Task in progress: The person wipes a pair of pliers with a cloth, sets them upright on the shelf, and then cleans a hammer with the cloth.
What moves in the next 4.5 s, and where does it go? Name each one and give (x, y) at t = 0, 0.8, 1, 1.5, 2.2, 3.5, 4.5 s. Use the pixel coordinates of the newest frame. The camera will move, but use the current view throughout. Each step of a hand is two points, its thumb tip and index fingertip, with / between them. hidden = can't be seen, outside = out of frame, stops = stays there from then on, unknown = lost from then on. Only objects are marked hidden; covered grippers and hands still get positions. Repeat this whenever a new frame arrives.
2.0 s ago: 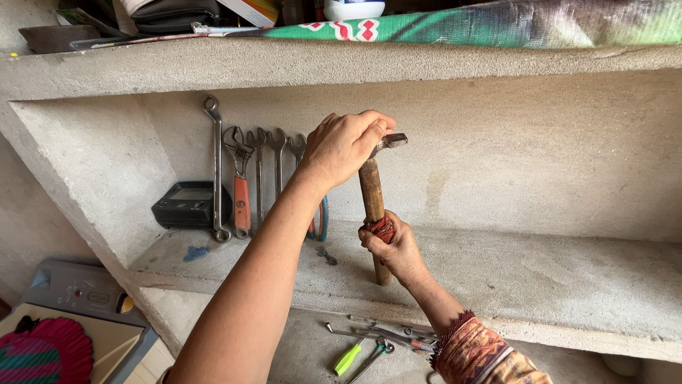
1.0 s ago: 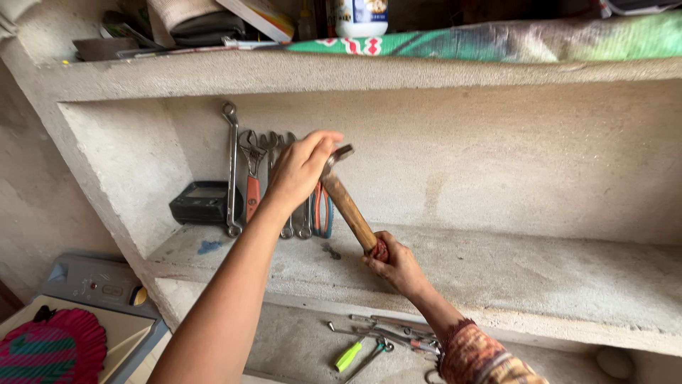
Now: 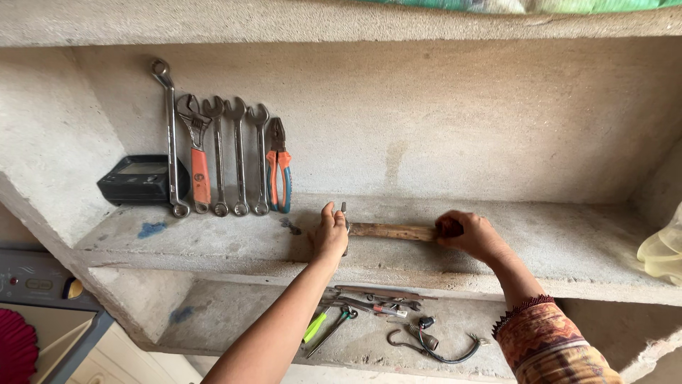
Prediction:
hammer with wooden handle: (394, 231) (413, 234) (413, 234) (406, 235) (410, 238) (408, 241) (414, 239)
dark red patterned cloth: (449, 227) (404, 214) (408, 215) (418, 231) (360, 238) (356, 247) (355, 245)
left hand: (340, 212)/(331, 204) (402, 204)/(400, 190) (403, 203)/(404, 182) (354, 205)/(352, 191) (355, 218)/(355, 196) (354, 223)/(358, 198) (353, 222)/(359, 202)
right hand: (440, 243)/(438, 223) (412, 182)/(413, 180) (406, 191)/(408, 188) (417, 221)/(411, 216) (376, 246)/(361, 225) (367, 248)/(357, 224) (366, 248)/(361, 220)

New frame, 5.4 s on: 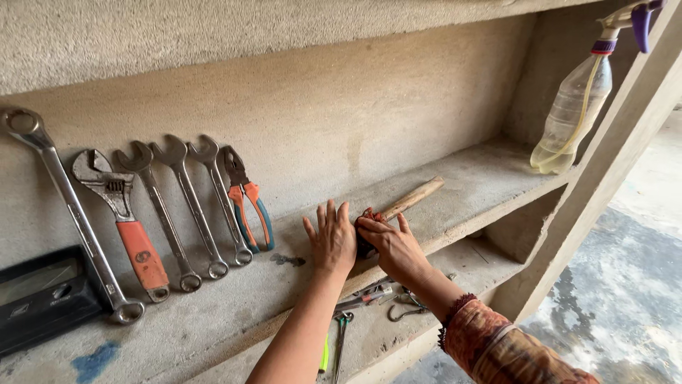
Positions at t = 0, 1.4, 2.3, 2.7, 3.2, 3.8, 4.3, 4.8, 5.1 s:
hammer with wooden handle: (396, 208) (397, 208) (386, 217) (388, 214) (396, 210) (404, 209) (403, 212) (407, 205) (416, 203)
dark red patterned cloth: (368, 229) (367, 239) (388, 219) (405, 204) (426, 192) (443, 186) (449, 188) (439, 191) (433, 193)
left hand: (347, 222)/(341, 203) (352, 220)/(345, 205) (350, 224)/(343, 211) (347, 225)/(341, 212) (357, 226)/(344, 214) (391, 257)/(362, 222) (353, 221)/(352, 232) (357, 189)/(365, 202) (373, 195)/(373, 198)
right hand: (382, 240)/(357, 223) (374, 238)/(355, 223) (389, 212)/(376, 206) (407, 200)/(392, 194) (433, 186)/(419, 180) (445, 176)/(434, 172) (450, 176)/(442, 168) (441, 182)/(434, 170) (433, 188)/(426, 175)

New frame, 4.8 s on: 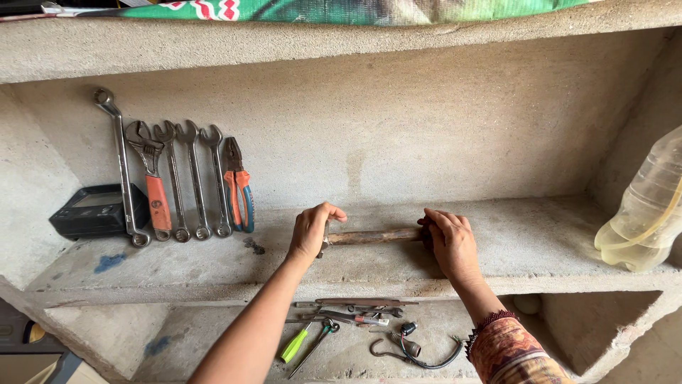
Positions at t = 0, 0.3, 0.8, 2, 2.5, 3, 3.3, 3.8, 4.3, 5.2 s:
dark red patterned cloth: (427, 234) (426, 234) (417, 235) hidden hidden hidden (354, 236) (384, 235) (391, 235) (394, 236)
left hand: (325, 204)/(342, 219) (327, 213)/(344, 217) (323, 206)/(333, 186) (356, 208)/(346, 174) (354, 205)/(348, 177) (351, 202)/(348, 179) (352, 202)/(348, 182) (354, 202)/(352, 186) stops
right hand: (434, 224)/(429, 209) (428, 229)/(425, 212) (394, 250)/(423, 209) (356, 267)/(393, 212) (327, 278)/(362, 216) (307, 284)/(331, 224) (329, 273)/(351, 220) (353, 273)/(385, 220) (366, 270)/(394, 220) (365, 273)/(396, 224)

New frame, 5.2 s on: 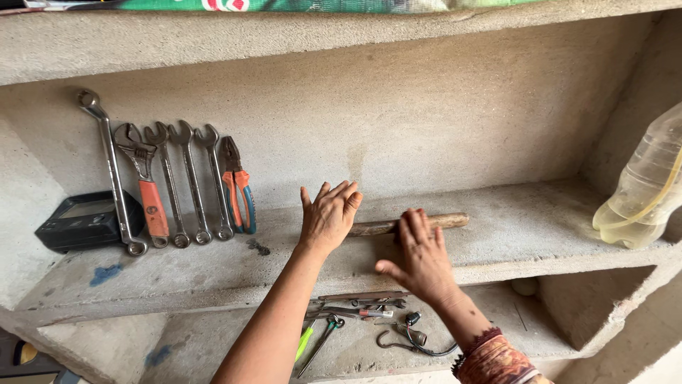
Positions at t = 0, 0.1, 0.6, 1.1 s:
dark red patterned cloth: (402, 229) (395, 230) (359, 233) (423, 231)
right hand: (376, 268)/(403, 217) (355, 279)/(383, 221) (345, 267)/(355, 223) (433, 232)/(422, 213)

